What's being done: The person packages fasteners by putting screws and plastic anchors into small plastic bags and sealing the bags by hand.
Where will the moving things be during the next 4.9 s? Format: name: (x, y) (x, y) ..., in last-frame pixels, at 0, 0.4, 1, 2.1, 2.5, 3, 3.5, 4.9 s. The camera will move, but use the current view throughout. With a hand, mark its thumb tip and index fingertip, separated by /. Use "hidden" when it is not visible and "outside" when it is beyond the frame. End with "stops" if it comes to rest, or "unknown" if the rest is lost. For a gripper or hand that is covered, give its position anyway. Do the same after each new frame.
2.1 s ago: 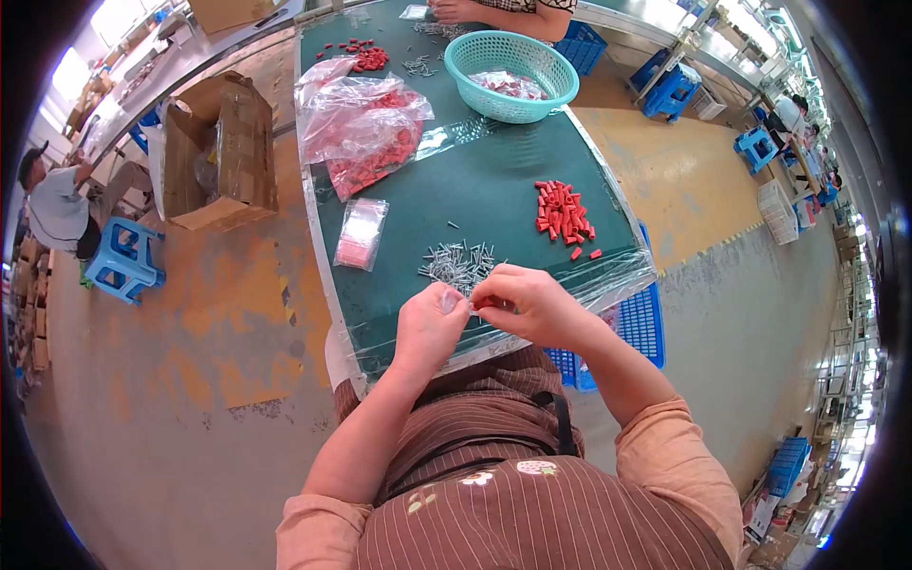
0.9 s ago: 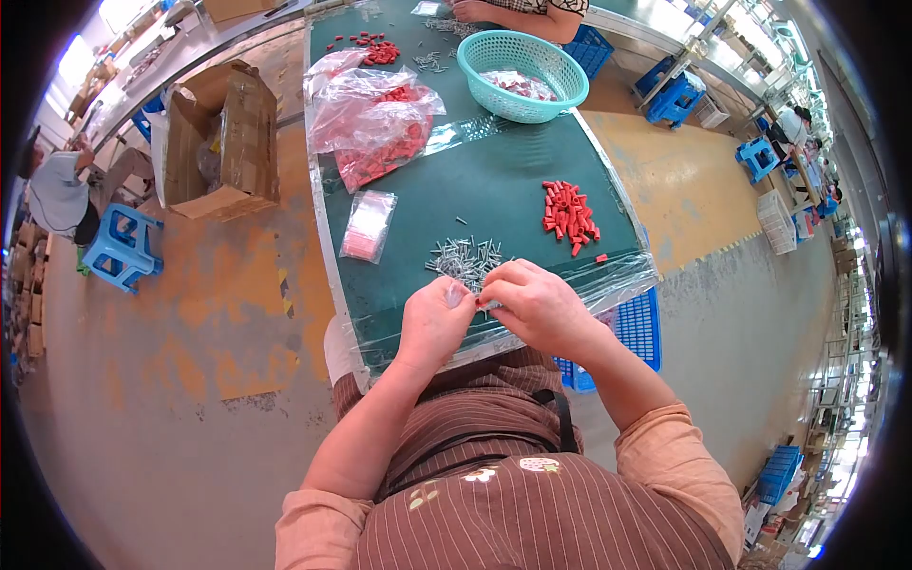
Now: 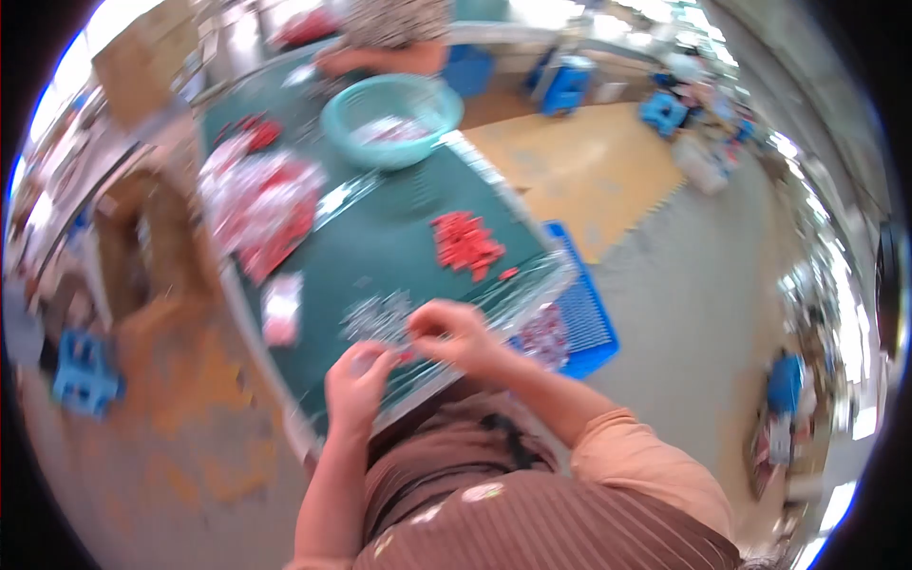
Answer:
bunch of small clear zip bags: (362, 365) (382, 359) (405, 370) (387, 360) (382, 359) (379, 362) (381, 364) (372, 357)
left hand: (389, 355)/(389, 355) (413, 351)/(411, 352) (419, 360)/(419, 340) (404, 347)/(406, 344) (398, 348)/(402, 339) (400, 350)/(402, 352) (403, 358)/(406, 351) (402, 354)/(400, 356)
right hand: (416, 343)/(412, 328) (429, 353)/(426, 340) (621, 293)/(627, 284) (427, 346)/(426, 343) (418, 349)/(414, 347) (418, 346)/(419, 348) (423, 336)/(421, 339) (421, 334)/(426, 317)

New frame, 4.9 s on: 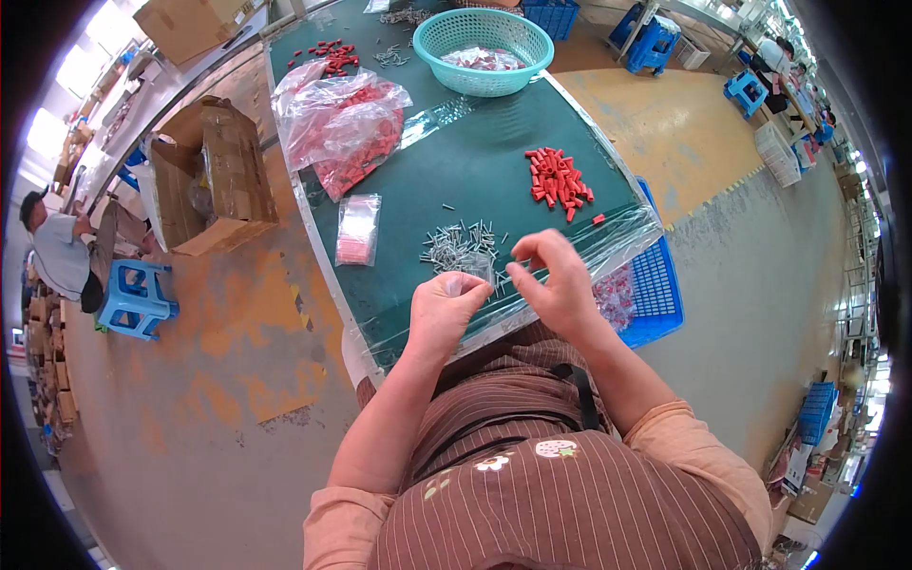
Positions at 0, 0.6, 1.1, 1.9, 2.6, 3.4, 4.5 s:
bunch of small clear zip bags: (453, 286) (466, 299) (473, 314) (466, 316) (465, 321) (462, 329) (429, 326)
small clear zip bag: (479, 271) (481, 281) (490, 294) (479, 296) (481, 301) (486, 321) (453, 322)
left hand: (487, 287)/(484, 288) (496, 298)/(490, 300) (497, 308)/(491, 314) (489, 308)/(487, 307) (489, 314)/(487, 317) (481, 318)/(476, 322) (446, 318)/(444, 321)
right hand: (514, 267)/(521, 249) (502, 290)/(501, 286) (502, 300)/(504, 299) (499, 303)/(498, 301) (498, 305)/(500, 303) (499, 323)/(501, 316) (510, 279)/(514, 279)

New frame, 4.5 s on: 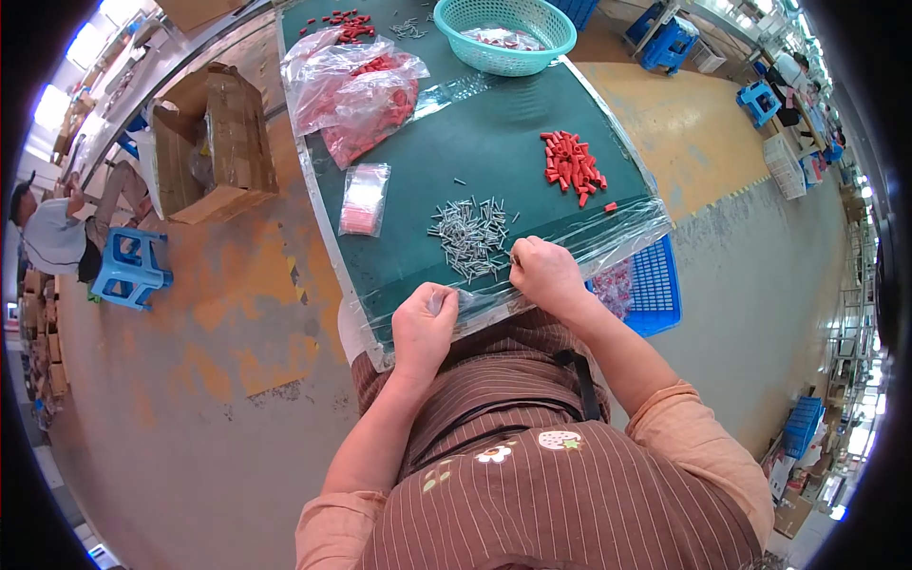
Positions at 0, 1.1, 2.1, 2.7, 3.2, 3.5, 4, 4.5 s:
bunch of small clear zip bags: (435, 302) (440, 287) (445, 285) (454, 273) (457, 266) stops
small clear zip bag: (460, 299) (471, 290) (475, 289) (472, 278) (474, 272) (483, 267) stops
left hand: (453, 295)/(451, 298) (460, 283)/(452, 289) (463, 282)/(451, 289) (470, 273)/(462, 278) (470, 265)/(464, 269) stops
right hand: (520, 260)/(523, 260) (507, 255)/(509, 253) (510, 256)/(510, 254) (477, 276)/(478, 266) (485, 268)/(479, 261) (498, 244)/(492, 237) (486, 260)/(485, 256) (509, 256)/(510, 254)

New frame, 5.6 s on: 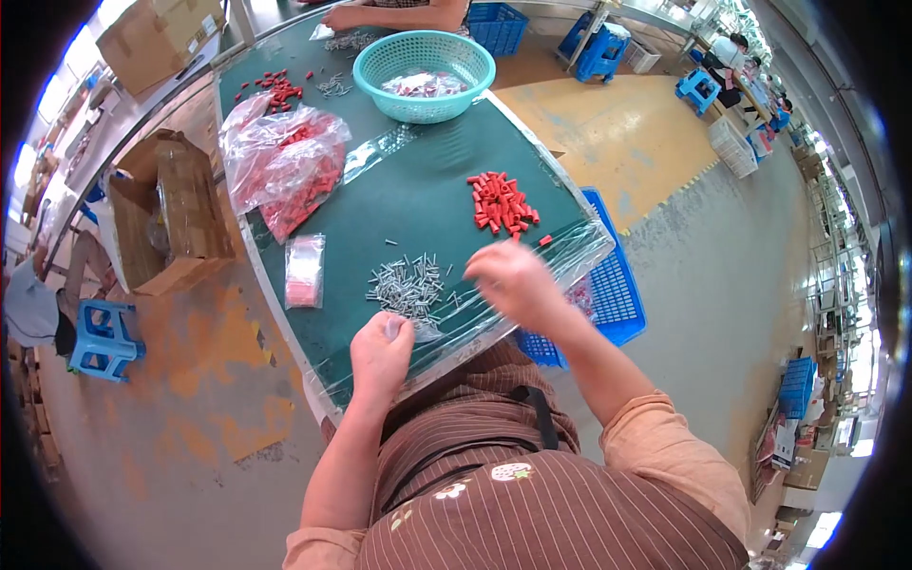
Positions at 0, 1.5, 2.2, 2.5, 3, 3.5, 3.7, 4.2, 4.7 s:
bunch of small clear zip bags: (392, 328) (398, 319) (408, 317) (410, 315) (404, 323) (404, 324) (404, 323) (415, 323) (413, 327)
small clear zip bag: (423, 329) (425, 322) (430, 322) (427, 322) (432, 319) (447, 318) (447, 313) (452, 315) (606, 267)
red plastic anchor: (544, 241) hidden (426, 317) (428, 324) (435, 324) (442, 323) hidden hidden hidden
red plastic anchor: hidden (519, 225) (433, 312) (437, 314) (445, 317) (453, 320) hidden hidden hidden
left hand: (407, 323)/(405, 331) (408, 319)/(403, 323) (417, 315)/(411, 321) (419, 314)/(412, 321) (431, 317)/(431, 320) (435, 315)/(433, 315) (437, 314)/(435, 314) (446, 316)/(447, 316) (427, 327)/(433, 296)
right hand: (486, 284)/(476, 277) (519, 227)/(514, 219) (438, 317)/(437, 312) (437, 323)/(441, 320) (443, 320)/(445, 313) (463, 305)/(457, 288) (463, 306)/(457, 288) (458, 312)/(454, 298) (620, 254)/(617, 244)

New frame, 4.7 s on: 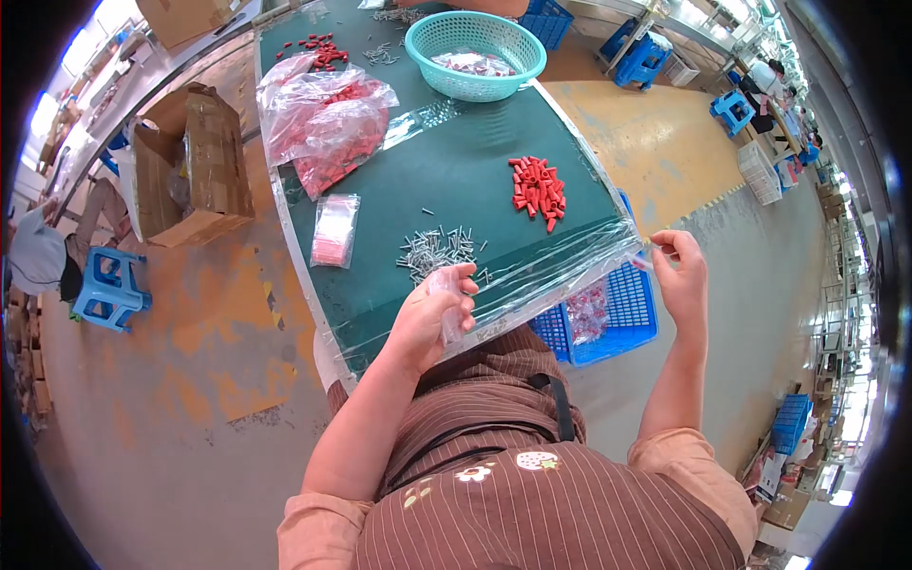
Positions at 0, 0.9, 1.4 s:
left hand: (461, 297)/(470, 267) (484, 291)/(484, 257) (470, 288)/(470, 285)
right hand: (654, 251)/(653, 241) (486, 282)/(486, 278) (483, 278)/(484, 276)

